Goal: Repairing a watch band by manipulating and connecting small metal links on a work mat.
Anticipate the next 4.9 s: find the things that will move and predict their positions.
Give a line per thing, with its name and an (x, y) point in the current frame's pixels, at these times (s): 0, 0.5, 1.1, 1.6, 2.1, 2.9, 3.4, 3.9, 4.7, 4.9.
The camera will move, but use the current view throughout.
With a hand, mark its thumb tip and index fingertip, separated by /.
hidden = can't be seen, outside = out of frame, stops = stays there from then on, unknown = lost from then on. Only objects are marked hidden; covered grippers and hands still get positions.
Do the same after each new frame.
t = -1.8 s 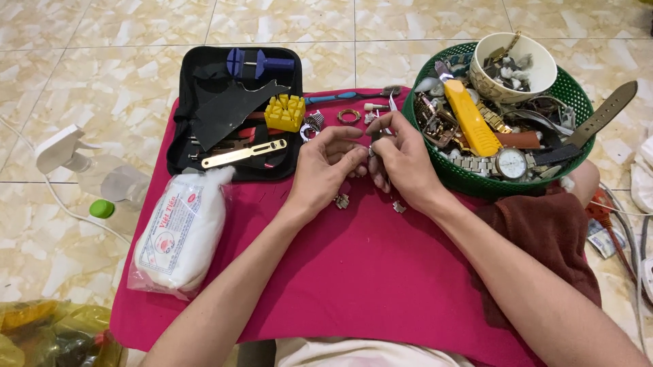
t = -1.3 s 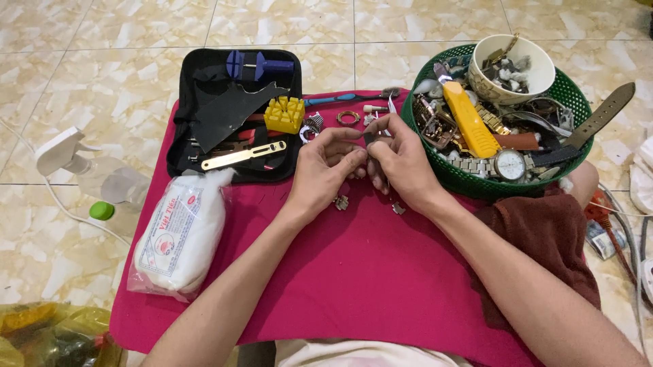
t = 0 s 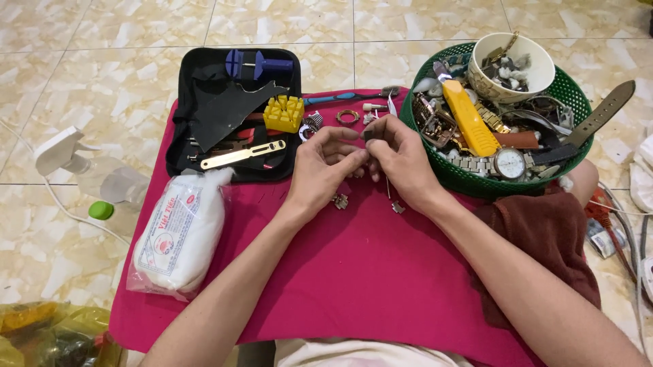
small silver watch band link: (366, 151) (365, 147) (360, 143) (360, 142) (357, 140) stops
left hand: (361, 156)/(357, 135) (360, 152)/(352, 134) (357, 148)/(350, 132) (358, 147)/(354, 136) (350, 144)/(353, 137) (343, 140)/(347, 133) (348, 141)/(352, 134) stops
right hand: (373, 146)/(363, 135) (372, 146)/(359, 138) (368, 142)/(358, 135) (367, 140)/(357, 131) (361, 147)/(356, 130) (358, 148)/(362, 141) (360, 145)/(358, 134) (358, 143)/(355, 141) (358, 144)/(354, 149) (360, 140)/(355, 147)

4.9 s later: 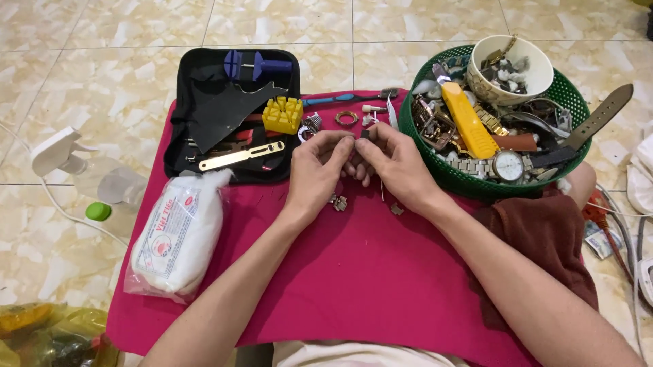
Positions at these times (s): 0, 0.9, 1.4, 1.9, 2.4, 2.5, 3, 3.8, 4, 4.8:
small silver watch band link: (354, 140) (352, 142) (351, 155) (353, 149) (353, 144) stops
small dark sandpaper piece: (364, 135) (361, 137) (361, 149) (363, 142) (362, 139) (364, 135) (365, 132) (363, 139) (360, 138) (359, 135)
left hand: (349, 142)/(353, 139) (347, 141)/(353, 159) (346, 155)/(351, 174) (348, 150)/(352, 168) (349, 144)/(353, 165) stops
right hand: (360, 142)/(355, 148) (357, 147)/(357, 155) (358, 158)/(358, 170) (361, 151)/(358, 157) (359, 145)/(355, 150) (360, 143)/(357, 152) (362, 140)/(357, 151) (359, 146)/(356, 150) (357, 147)/(354, 149) (357, 143)/(357, 133)

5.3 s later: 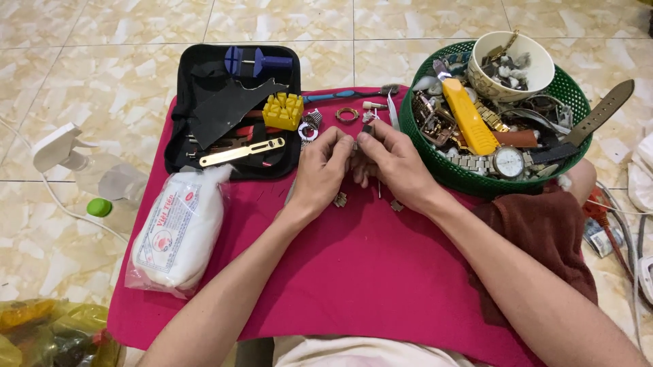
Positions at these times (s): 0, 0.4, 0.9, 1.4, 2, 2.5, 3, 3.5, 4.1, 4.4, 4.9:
small dark sandpaper piece: (366, 131) (362, 131) (371, 131) (375, 135) (371, 132) (369, 139) (371, 146) (361, 141) stops
right hand: (362, 135)/(355, 146) (359, 139)/(357, 148) (367, 137)/(361, 145) (371, 141)/(370, 143) (367, 140)/(365, 143) (367, 148)/(369, 146) (370, 152)/(372, 146) (357, 147)/(363, 134) (357, 145)/(361, 137) (361, 146)/(357, 138) (366, 149)/(360, 153)

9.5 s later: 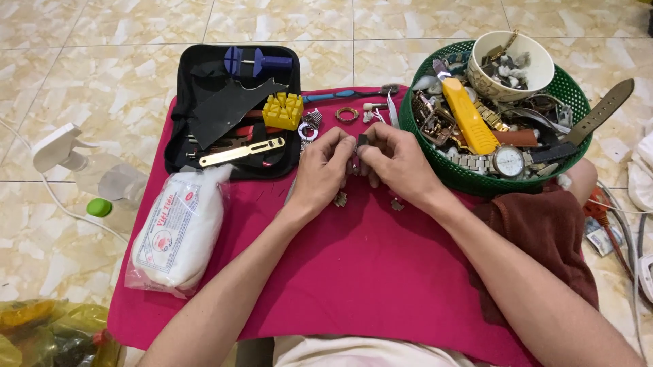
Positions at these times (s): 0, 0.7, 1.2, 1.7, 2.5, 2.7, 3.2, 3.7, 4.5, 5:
right hand: (364, 152)/(361, 156) (366, 146)/(360, 157) (365, 148)/(362, 154) (365, 146)/(361, 156) (367, 145)/(358, 155) (362, 151)/(359, 155) (360, 151)/(357, 153) (361, 151)/(356, 153) (362, 148)/(361, 139) (360, 147)/(358, 146)

